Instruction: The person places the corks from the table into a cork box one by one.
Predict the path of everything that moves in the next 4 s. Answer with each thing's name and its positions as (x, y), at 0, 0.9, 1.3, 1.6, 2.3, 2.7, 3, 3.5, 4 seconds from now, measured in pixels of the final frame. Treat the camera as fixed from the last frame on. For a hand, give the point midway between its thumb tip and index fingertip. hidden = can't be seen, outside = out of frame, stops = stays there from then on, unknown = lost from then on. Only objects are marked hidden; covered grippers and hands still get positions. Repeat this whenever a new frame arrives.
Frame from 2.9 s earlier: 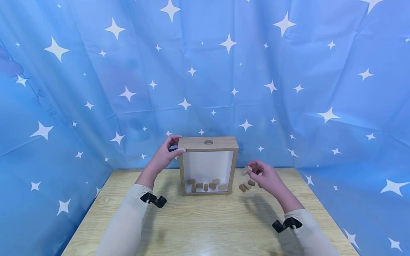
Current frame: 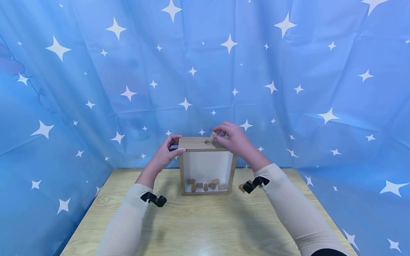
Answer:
right hand: (218, 134) (217, 138) (228, 140) (243, 141) (259, 154) (264, 165) (268, 173) (266, 180) (265, 184)

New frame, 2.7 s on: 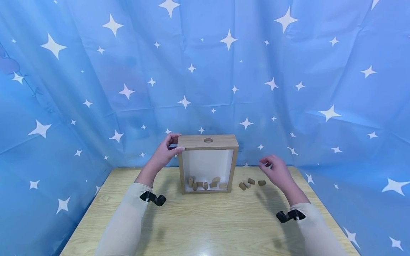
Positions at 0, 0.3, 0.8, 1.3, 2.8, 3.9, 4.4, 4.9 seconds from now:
brown cork: (261, 183) (261, 183) (261, 183) (262, 183) (260, 179) (257, 149) (250, 137) (233, 132)
right hand: (264, 164) (268, 171) (266, 179) (265, 182) (263, 179) (260, 151) (252, 138) (236, 132)

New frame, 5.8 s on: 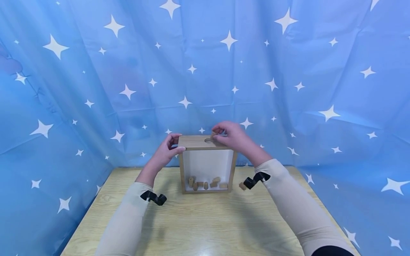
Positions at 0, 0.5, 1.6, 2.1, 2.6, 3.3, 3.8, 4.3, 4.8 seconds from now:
brown cork: (252, 181) (252, 181) (252, 181) (252, 181) (252, 181) (251, 180) (252, 179) (254, 176) (255, 169)
right hand: (217, 135) (214, 137) (248, 141) (255, 162) (255, 175) (254, 180) (255, 179) (257, 175) (258, 169)

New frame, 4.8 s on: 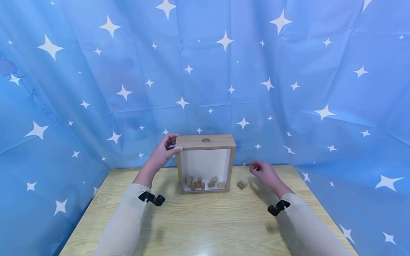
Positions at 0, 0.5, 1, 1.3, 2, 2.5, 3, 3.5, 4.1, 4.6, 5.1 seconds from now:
brown cork: (252, 168) (252, 154) (250, 140) (244, 134) (220, 131) (208, 138) hidden hidden hidden hidden hidden
right hand: (255, 168) (255, 155) (252, 140) (246, 134) (222, 131) (211, 136) (212, 136) (229, 136) (252, 150) (252, 167) (250, 180)

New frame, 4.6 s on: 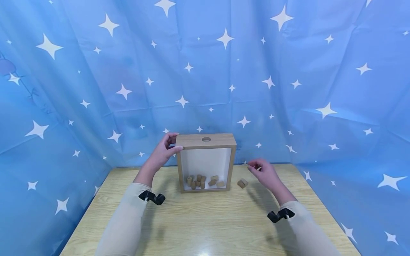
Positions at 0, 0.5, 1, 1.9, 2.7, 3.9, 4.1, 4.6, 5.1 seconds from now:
light tan cork: (244, 181) (244, 181) (244, 181) (247, 181) (250, 168) (248, 139) (245, 136) (227, 133) (214, 133)
right hand: (253, 166) (250, 179) (248, 181) (251, 179) (254, 167) (254, 139) (251, 135) (233, 131) (220, 130)

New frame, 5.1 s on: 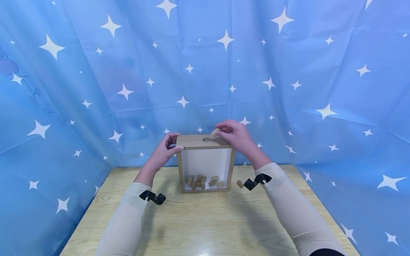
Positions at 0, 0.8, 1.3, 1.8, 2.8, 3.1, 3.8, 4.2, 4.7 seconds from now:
brown cork: (240, 184) (240, 184) (240, 184) (240, 184) (240, 184) (240, 184) (241, 184) (241, 184) (243, 172)
right hand: (220, 130) (212, 135) (226, 134) (248, 140) (246, 175) (244, 180) (244, 184) (244, 184) (246, 171)

